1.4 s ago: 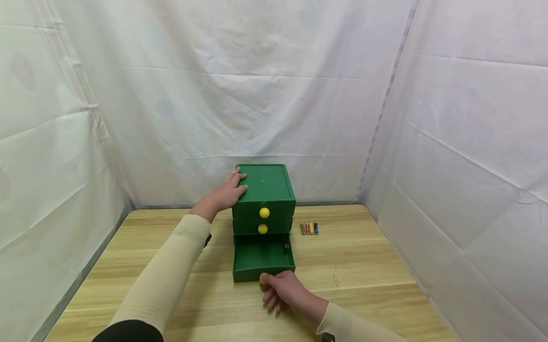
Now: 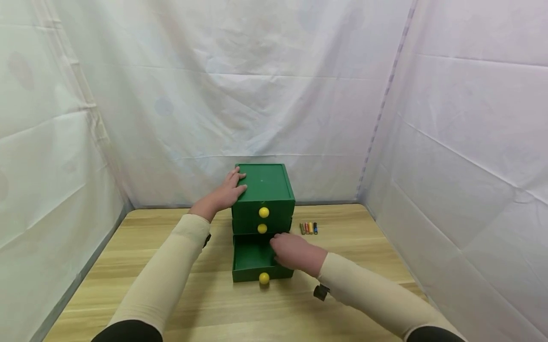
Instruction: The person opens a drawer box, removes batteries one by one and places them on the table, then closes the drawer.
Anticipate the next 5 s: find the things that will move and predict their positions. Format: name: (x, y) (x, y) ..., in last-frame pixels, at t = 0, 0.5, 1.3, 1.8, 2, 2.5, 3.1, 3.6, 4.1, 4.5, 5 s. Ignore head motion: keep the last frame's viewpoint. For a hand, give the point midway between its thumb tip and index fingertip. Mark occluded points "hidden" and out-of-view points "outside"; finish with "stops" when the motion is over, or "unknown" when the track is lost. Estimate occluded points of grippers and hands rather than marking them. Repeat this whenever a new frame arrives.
black battery: hidden hidden hidden hidden hidden hidden hidden (277, 250) (281, 244) (287, 240) (297, 233)
right hand: (275, 256) (279, 253) (279, 254) (280, 255) (279, 254) (279, 253) (273, 262) (273, 256) (276, 249) (284, 246) (295, 238)

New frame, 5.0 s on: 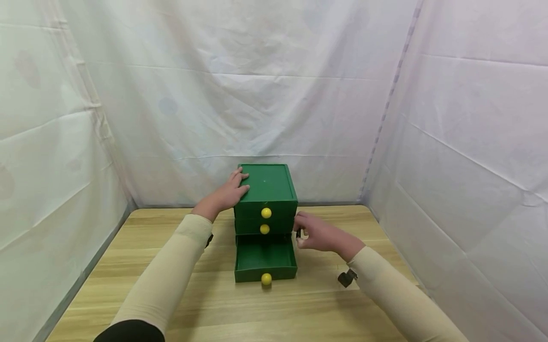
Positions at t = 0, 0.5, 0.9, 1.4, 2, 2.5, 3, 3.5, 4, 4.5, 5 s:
black battery: (299, 234) (306, 227) (311, 220) (315, 219) (320, 214) (324, 213) (328, 214) (326, 217) (325, 220) (323, 226) (324, 228)
right hand: (297, 239) (307, 231) (309, 225) (314, 223) (318, 218) (323, 217) (327, 219) (325, 221) (323, 224) (321, 231) (322, 231)

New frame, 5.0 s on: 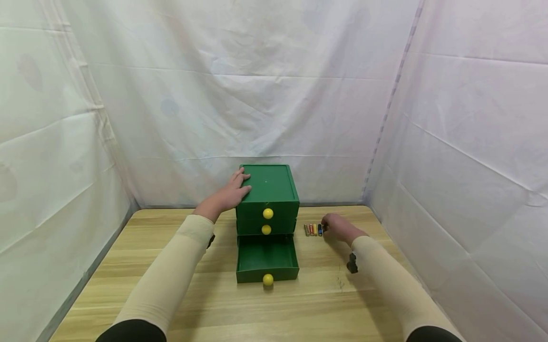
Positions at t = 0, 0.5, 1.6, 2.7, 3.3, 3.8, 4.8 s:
right hand: (324, 231) (323, 233) (312, 224) (274, 251) (275, 255) (277, 258) (282, 256)

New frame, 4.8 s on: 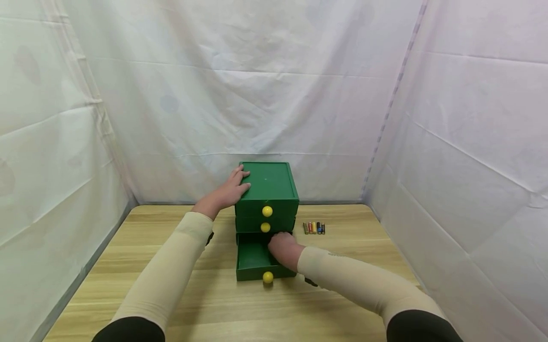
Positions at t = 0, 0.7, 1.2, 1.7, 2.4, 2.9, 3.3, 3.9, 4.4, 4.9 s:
green battery: hidden hidden hidden (275, 252) (278, 242) (281, 237) (286, 232) (293, 229) (301, 224) (308, 219)
right hand: (280, 254) (279, 251) (277, 261) (273, 261) (275, 249) (278, 243) (283, 239) (291, 233) (299, 228) (307, 224)

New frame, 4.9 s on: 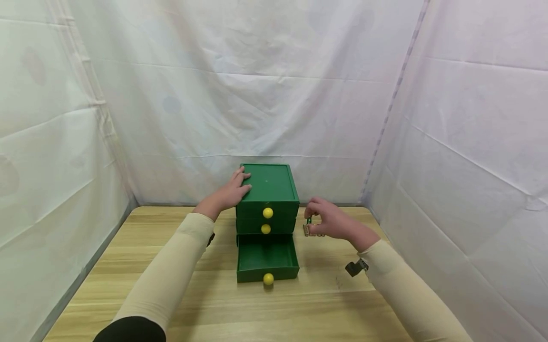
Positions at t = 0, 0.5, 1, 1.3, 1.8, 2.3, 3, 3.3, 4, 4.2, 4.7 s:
green battery: (308, 220) (316, 217) (323, 215) (327, 212) (331, 212) (332, 214) (328, 229) stops
right hand: (308, 226) (314, 221) (321, 219) (325, 217) (329, 217) (330, 218) (329, 231) stops

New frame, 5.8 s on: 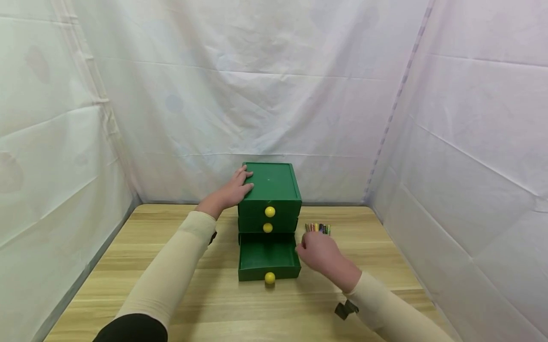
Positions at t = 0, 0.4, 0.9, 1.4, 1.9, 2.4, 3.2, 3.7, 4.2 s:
green drawer with yellow knob: (269, 260) (269, 260) (269, 260) (269, 259) (267, 254) (268, 247) (267, 243) (266, 241) (266, 238)
right hand: (304, 252) (279, 287) (270, 290) (270, 287) (269, 280) (269, 268) (268, 260) (267, 257) (268, 254)

